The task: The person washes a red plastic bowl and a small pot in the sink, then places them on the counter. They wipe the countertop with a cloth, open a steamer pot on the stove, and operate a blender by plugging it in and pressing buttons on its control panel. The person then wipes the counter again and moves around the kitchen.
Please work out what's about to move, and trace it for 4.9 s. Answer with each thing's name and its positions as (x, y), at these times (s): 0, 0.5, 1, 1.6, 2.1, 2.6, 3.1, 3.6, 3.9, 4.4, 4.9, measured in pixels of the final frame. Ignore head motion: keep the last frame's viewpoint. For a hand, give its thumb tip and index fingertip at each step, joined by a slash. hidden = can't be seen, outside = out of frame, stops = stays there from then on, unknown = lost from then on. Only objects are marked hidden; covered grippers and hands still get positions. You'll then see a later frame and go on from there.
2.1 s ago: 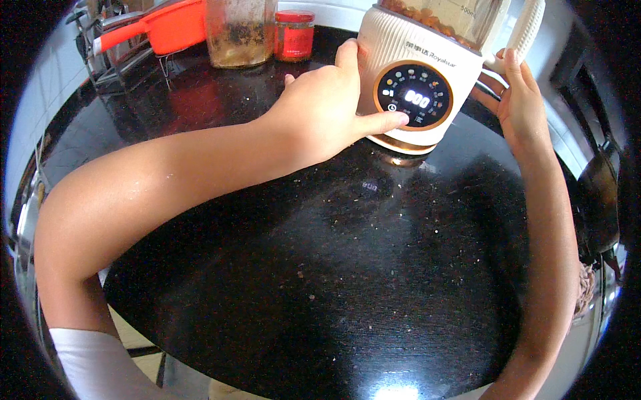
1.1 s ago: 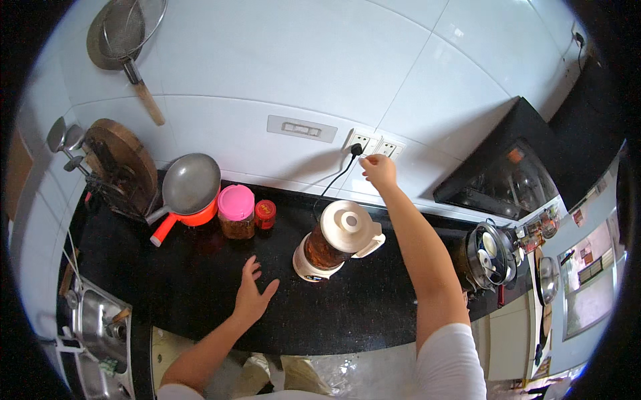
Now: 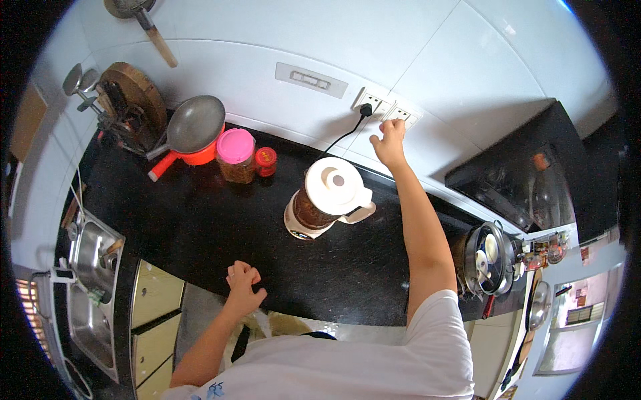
left hand: (262, 291)/(253, 284) (270, 295)/(253, 279) (269, 304)/(261, 292) (265, 302)/(261, 284) (274, 255)/(262, 215) (298, 239)/(289, 193) (306, 233)/(296, 190) (299, 234)/(292, 192) (302, 230)/(294, 191) (299, 238)/(295, 201) (305, 257)/(295, 208)
right hand: (373, 137)/(381, 131) (374, 140)/(388, 110) (379, 141)/(391, 107) (389, 157)/(395, 135) (364, 223)/(378, 208) (364, 207)/(365, 199) (369, 199)/(372, 188) (366, 203)/(368, 195) stops

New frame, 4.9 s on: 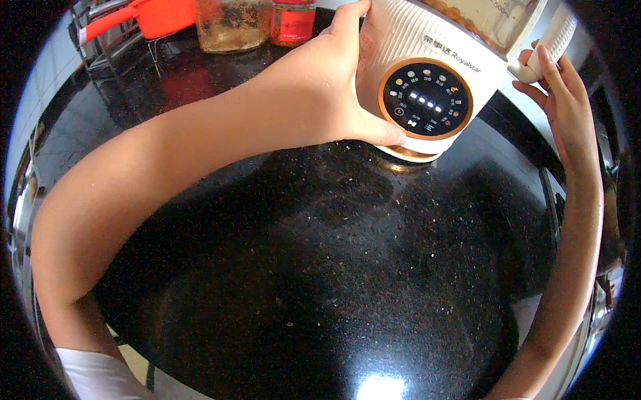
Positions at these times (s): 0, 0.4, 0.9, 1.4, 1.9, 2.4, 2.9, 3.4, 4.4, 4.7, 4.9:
left hand: (452, 184)/outside (442, 185)/outside (426, 167)/outside (435, 151)/outside (444, 156)/outside (447, 162)/(389, 4) (449, 150)/(397, 3) (399, 142)/(377, 11) (386, 121)/(374, 16) (409, 130)/(384, 16) (419, 133)/(388, 13)
right hand: (541, 46)/(525, 47) (544, 46)/(528, 46) (543, 46)/(527, 52) (542, 48)/(525, 57) (538, 48)/(524, 61) (540, 48)/(525, 61) (540, 48)/(525, 62) (541, 46)/(524, 58) (534, 48)/(521, 64) (537, 49)/(523, 59) (536, 48)/(521, 58)

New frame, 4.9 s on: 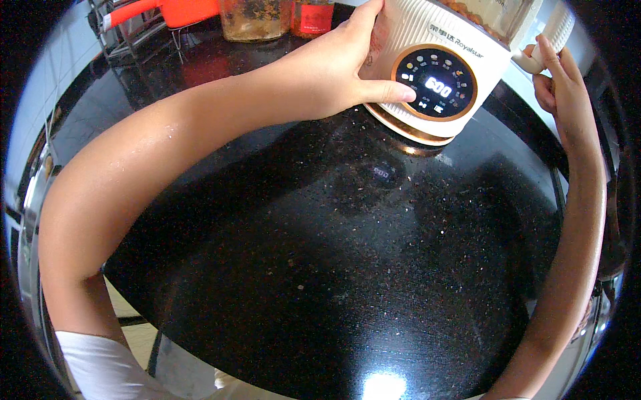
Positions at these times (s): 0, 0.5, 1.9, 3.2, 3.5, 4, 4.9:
left hand: (435, 99)/outside (410, 103)/(388, 5) (416, 178)/(376, 64) (447, 155)/(385, 42) (429, 165)/(374, 58) (427, 161)/(373, 56) (409, 147)/(375, 18)
right hand: (540, 35)/(527, 48) (538, 35)/(526, 48) (538, 23)/(520, 12) outside outside outside (411, 151)/(486, 111)

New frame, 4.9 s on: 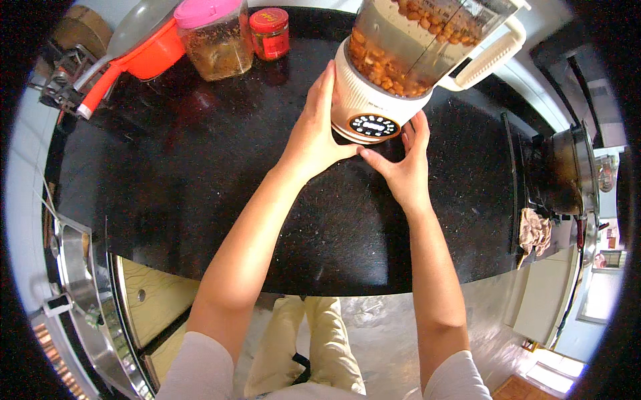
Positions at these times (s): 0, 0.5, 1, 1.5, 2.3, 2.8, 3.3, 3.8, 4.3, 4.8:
right hand: (364, 151)/(419, 108) (362, 142)/(420, 108) (367, 138)/(418, 106) (368, 137)/(419, 100) (368, 134)/(421, 107) (369, 139)/(420, 111) (366, 140)/(420, 111) (376, 141)/(420, 114) (371, 144)/(419, 113) (383, 158)/(415, 117)

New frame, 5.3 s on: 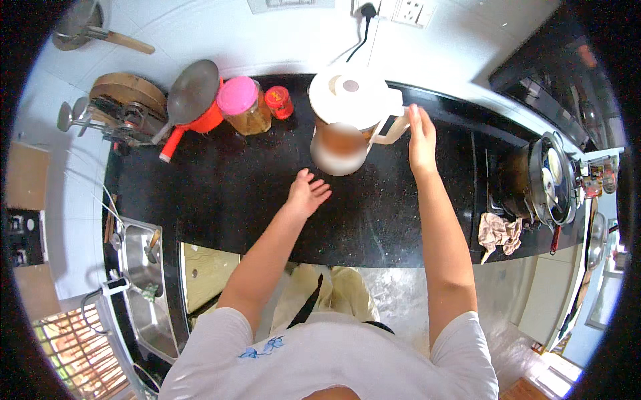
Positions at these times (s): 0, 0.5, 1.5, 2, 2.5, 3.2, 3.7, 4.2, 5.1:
white blender with clear jug: (346, 125) (348, 124) (340, 103) stops
pinkish-beige cloth: (499, 233) (499, 233) (499, 233) (499, 233) (499, 233) (477, 220) (483, 227) (502, 239) (436, 179)
left hand: (305, 168)/(312, 174) (327, 153)/(343, 152) (329, 177)/(325, 179) (418, 256)/(414, 245) (474, 248)/(473, 235) (459, 239)/(464, 219) (472, 235)/(470, 219) (478, 237)/(483, 227) (422, 191)/(429, 178)
right hand: (416, 108)/(404, 113) (420, 110)/(403, 118) (419, 129)/(419, 130) (458, 290)/(460, 302) (584, 255)/(595, 250) unknown

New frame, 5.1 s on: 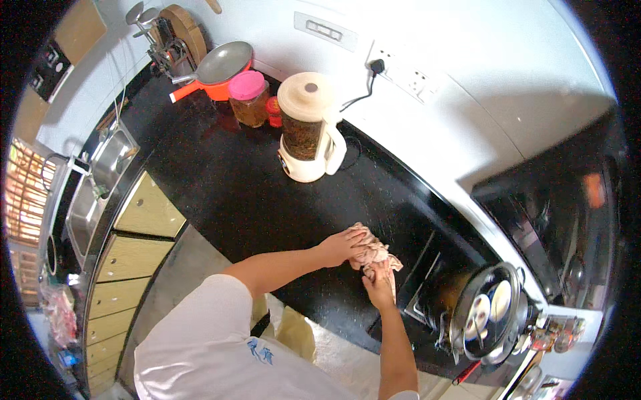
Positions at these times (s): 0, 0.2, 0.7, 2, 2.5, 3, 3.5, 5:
pinkish-beige cloth: (373, 252) (393, 227) (293, 213) (287, 240) (380, 270) (308, 282) (190, 162) (163, 144)
left hand: (352, 255)/(365, 247) (377, 227)/(387, 218) (266, 211)/(276, 203) (279, 246)/(289, 228) (382, 278)/(390, 269) (298, 294)/(309, 285) (185, 165)/(189, 157) (157, 141)/(162, 127)
right hand: (364, 279)/(370, 264) (380, 252)/(391, 239) (281, 244)/(288, 222) (296, 274)/(292, 266) (373, 298)/(376, 295) (307, 312)/(310, 308) (189, 186)/(192, 173) (174, 166)/(170, 160)

